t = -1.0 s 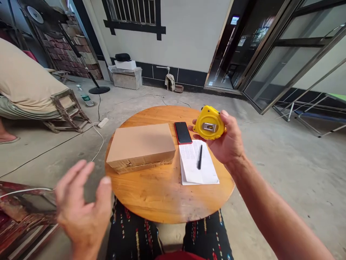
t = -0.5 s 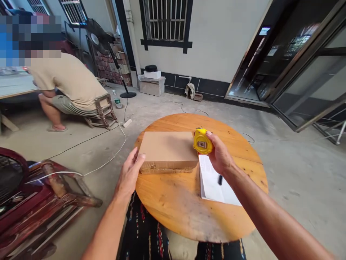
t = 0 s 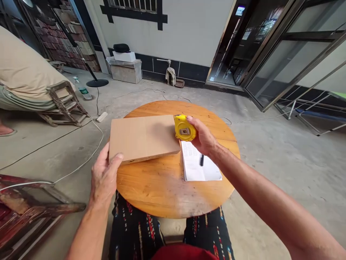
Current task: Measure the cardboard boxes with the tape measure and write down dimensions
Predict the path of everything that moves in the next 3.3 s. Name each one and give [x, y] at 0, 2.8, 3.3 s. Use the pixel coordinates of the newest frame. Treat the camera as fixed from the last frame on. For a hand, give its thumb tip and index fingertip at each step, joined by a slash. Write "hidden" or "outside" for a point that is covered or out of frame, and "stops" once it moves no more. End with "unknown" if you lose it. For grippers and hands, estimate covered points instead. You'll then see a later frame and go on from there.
yellow tape measure: [184, 129] [196, 133] [200, 132]
right hand: [187, 118]/[180, 121] [183, 135]/[179, 138] [191, 132]/[184, 138]

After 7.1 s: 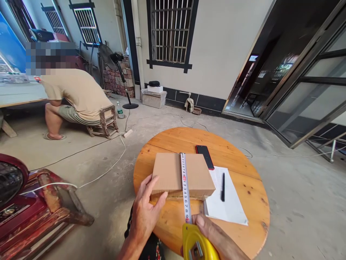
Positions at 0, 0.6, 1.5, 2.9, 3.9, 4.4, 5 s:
brown cardboard box: [181, 175] [181, 175] [180, 170] [172, 166] [171, 162] stops
yellow tape measure: [199, 244] [203, 241] hidden [173, 155] stops
black pen: [223, 186] [223, 186] [223, 186] [223, 186] [248, 185] [301, 211] [262, 196]
left hand: [162, 191]/[158, 177] [162, 191]/[158, 177] [145, 176]/[146, 168] [157, 170]/[155, 161] [174, 194]/[176, 180] [244, 214]/[249, 206] [222, 206]/[225, 205]
right hand: [198, 211]/[185, 222] [197, 202]/[187, 212] unknown

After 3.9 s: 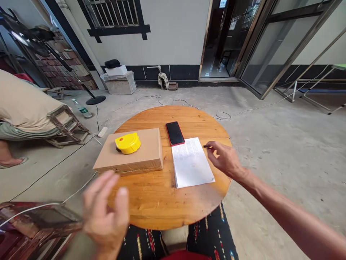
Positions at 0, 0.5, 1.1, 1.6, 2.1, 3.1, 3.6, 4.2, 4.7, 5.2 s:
black pen: [211, 147] [248, 157] [220, 154] [209, 155] [209, 153] [208, 161] [207, 165] [204, 165] [202, 165] [198, 161]
left hand: [123, 186]/[115, 173] [198, 179]/[202, 170] [191, 173]/[195, 171] [192, 171]/[193, 164] [190, 178]/[191, 168] [181, 170]/[182, 165] [182, 170]/[183, 164] [181, 171]/[182, 164] [181, 174]/[182, 165] [179, 176]/[182, 166]
right hand: [208, 150]/[205, 148] [243, 154]/[236, 155] [210, 150]/[205, 152] [198, 153]/[198, 159] [199, 152]/[199, 158] unknown

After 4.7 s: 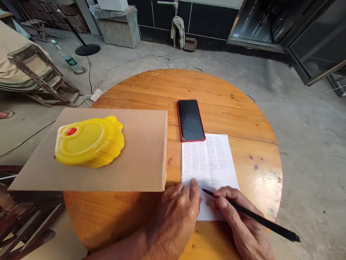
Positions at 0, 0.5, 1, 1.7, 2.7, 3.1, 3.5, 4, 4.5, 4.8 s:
black pen: [251, 214] [245, 207] [238, 200] [218, 186] stops
left hand: [193, 195]/[197, 181] [190, 199]/[197, 183] [188, 197]/[190, 182] [187, 196]/[190, 191] [186, 197]/[190, 189] [185, 197]/[190, 189] [187, 197]/[191, 185] [189, 195]/[191, 187] [187, 196]/[190, 190] [185, 197]/[190, 189]

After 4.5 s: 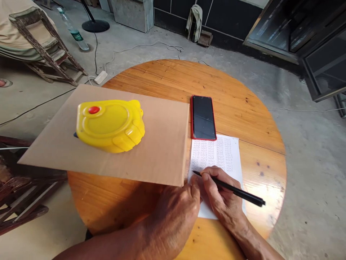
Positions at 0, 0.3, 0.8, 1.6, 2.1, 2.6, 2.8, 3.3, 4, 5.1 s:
black pen: [229, 187] [228, 187] [231, 187] [230, 186] [229, 186] [235, 186] stops
left hand: [192, 193]/[196, 188] [190, 193]/[196, 186] [190, 194]/[196, 179] [190, 193]/[196, 179] [192, 194]/[197, 187] [190, 194]/[196, 178] stops
right hand: [204, 176]/[201, 179] [204, 175]/[200, 179] [206, 174]/[203, 178] [206, 174]/[202, 179] [205, 175]/[202, 179] [210, 174]/[207, 178] stops

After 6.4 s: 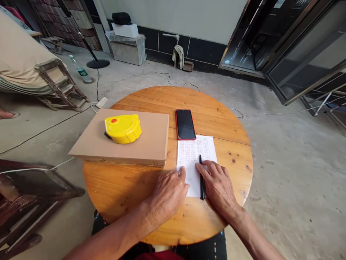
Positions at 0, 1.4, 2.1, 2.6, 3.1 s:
brown cardboard box: [124, 138] [124, 138] [122, 145] [129, 143] [134, 147]
yellow tape measure: [123, 128] [123, 128] [123, 128] [187, 136] [199, 155]
black pen: [201, 177] [209, 180] [209, 180] [209, 180] hidden
left hand: [184, 184]/[184, 170] [175, 208]/[183, 191] [83, 145]/[80, 130] [86, 146]/[87, 132] [85, 175]/[85, 156]
right hand: [207, 174]/[197, 165] [218, 175]/[206, 164] [113, 143]/[122, 114] [191, 128]/[182, 125] [212, 152]/[191, 142]

